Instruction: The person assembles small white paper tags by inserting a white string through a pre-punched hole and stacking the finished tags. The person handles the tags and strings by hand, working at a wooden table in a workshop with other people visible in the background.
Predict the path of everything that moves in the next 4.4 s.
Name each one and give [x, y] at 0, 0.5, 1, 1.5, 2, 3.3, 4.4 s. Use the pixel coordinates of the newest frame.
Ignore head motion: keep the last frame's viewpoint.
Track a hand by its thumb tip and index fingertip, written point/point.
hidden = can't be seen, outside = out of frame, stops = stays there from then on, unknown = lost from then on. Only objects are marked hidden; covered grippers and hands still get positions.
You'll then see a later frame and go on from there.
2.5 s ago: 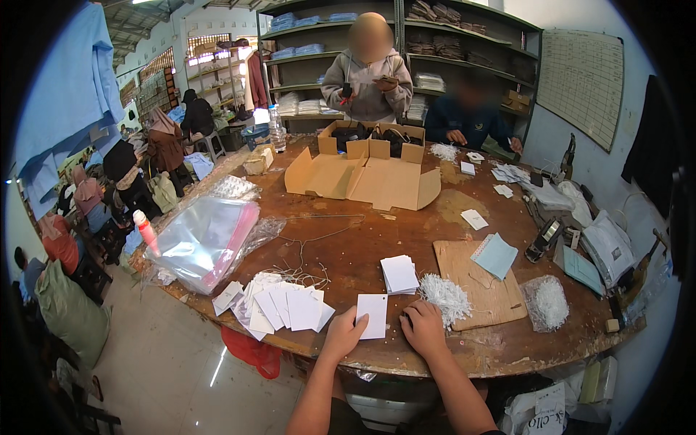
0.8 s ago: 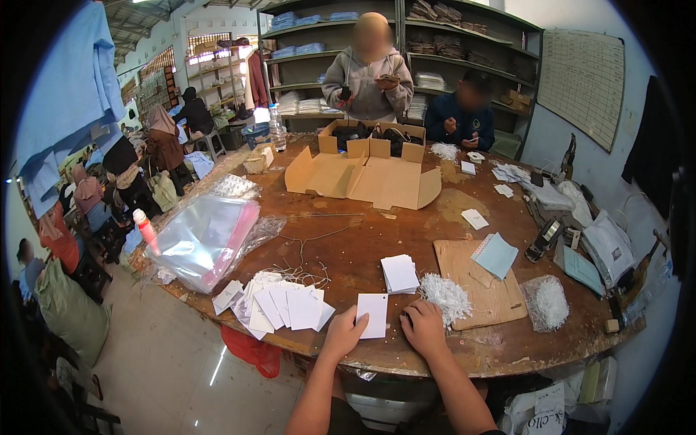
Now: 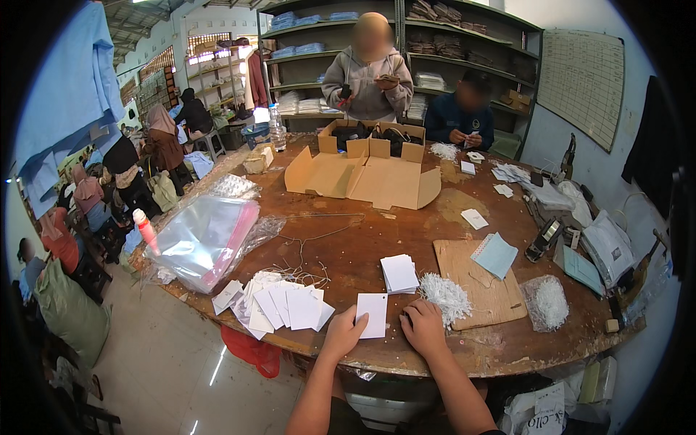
blank white tag with punched hole: [372, 315] [371, 315] [371, 315] [371, 316] hidden [527, 373] [529, 372]
left hand: [366, 315]/[360, 317] [365, 316]/[361, 314] [368, 314]/[358, 319] [366, 315]/[359, 317] [369, 315]/[367, 312] [527, 372]/[522, 369] [529, 370]/[525, 368]
right hand: [403, 318]/[406, 312] [403, 317]/[406, 312] [403, 317]/[406, 312] [403, 317]/[406, 312] [405, 322]/[409, 313] [505, 413]/[516, 407] [498, 414]/[512, 412]

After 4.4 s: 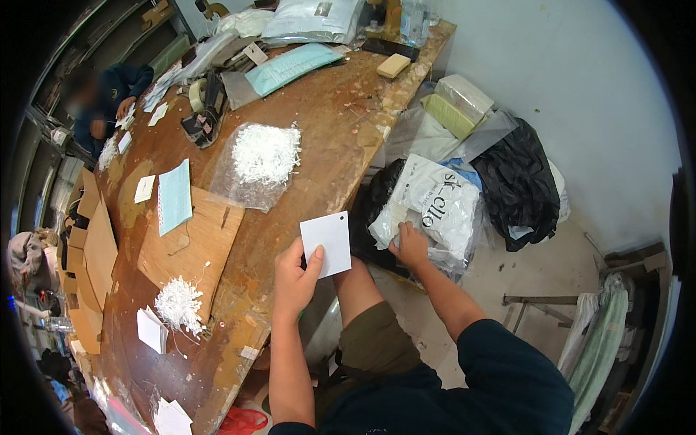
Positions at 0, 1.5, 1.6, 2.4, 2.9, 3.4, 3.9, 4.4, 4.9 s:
blank white tag with punched hole: [326, 245] [328, 243] [328, 245] [329, 243] [331, 243] [331, 243] [328, 240] [218, 329] [174, 381]
stack of printed cream tags: [405, 215] [405, 215] [405, 215] [400, 214] [412, 219] [409, 217] [406, 215] [416, 196] [184, 348]
left hand: [320, 247]/[319, 245] [321, 247]/[320, 242] [321, 248]/[320, 243] [322, 247]/[321, 241] [324, 246]/[322, 244] [324, 245]/[322, 243] [320, 243]/[320, 240] [215, 337]/[215, 330] [172, 387]/[171, 378]
right hand: [392, 242]/[401, 227] [388, 241]/[400, 229] [390, 240]/[402, 230] [383, 238]/[396, 227] [405, 238]/[418, 225] [400, 233]/[415, 227] [398, 228]/[412, 225] [420, 207]/[423, 192] [183, 337]/[183, 324]

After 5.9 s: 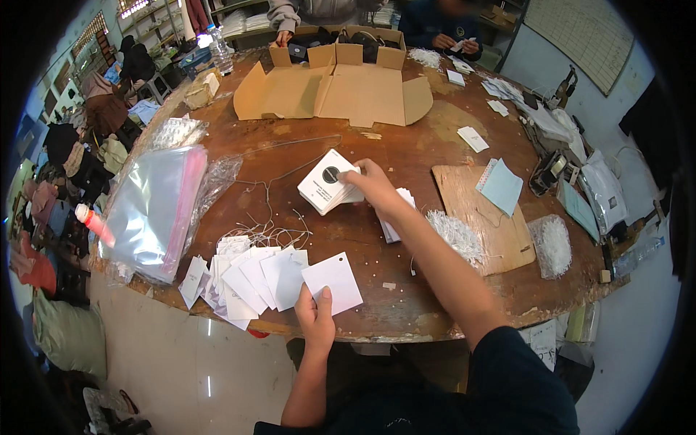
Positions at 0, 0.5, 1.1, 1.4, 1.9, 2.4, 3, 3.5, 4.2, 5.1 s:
blank white tag with punched hole: [332, 285] [307, 213] [313, 208] [319, 183] [335, 241] [328, 268] [331, 266] [371, 262] [374, 270] [387, 272]
stack of printed cream tags: [331, 183] [339, 212] [343, 222] [340, 205] [334, 200] stops
single cream tag with black round logo: hidden hidden hidden hidden [334, 196] [333, 196] [364, 214] [435, 246] [417, 259] hidden
left hand: [323, 287]/[323, 274] [298, 223]/[299, 208] [305, 213]/[310, 201] [308, 186]/[314, 177] [327, 241]/[329, 231] [318, 270]/[318, 262] [322, 269]/[321, 257] [360, 264]/[359, 252] [362, 272]/[361, 261] [380, 274]/[376, 259]
right hand: [340, 177]/[347, 172] [336, 229]/[361, 197] [337, 238]/[355, 211] [334, 218]/[353, 197] [401, 229]/[411, 216] [327, 218]/[345, 203] [363, 234]/[378, 204] [424, 267]/[449, 239] [418, 269]/[430, 258] [412, 277]/[416, 271]

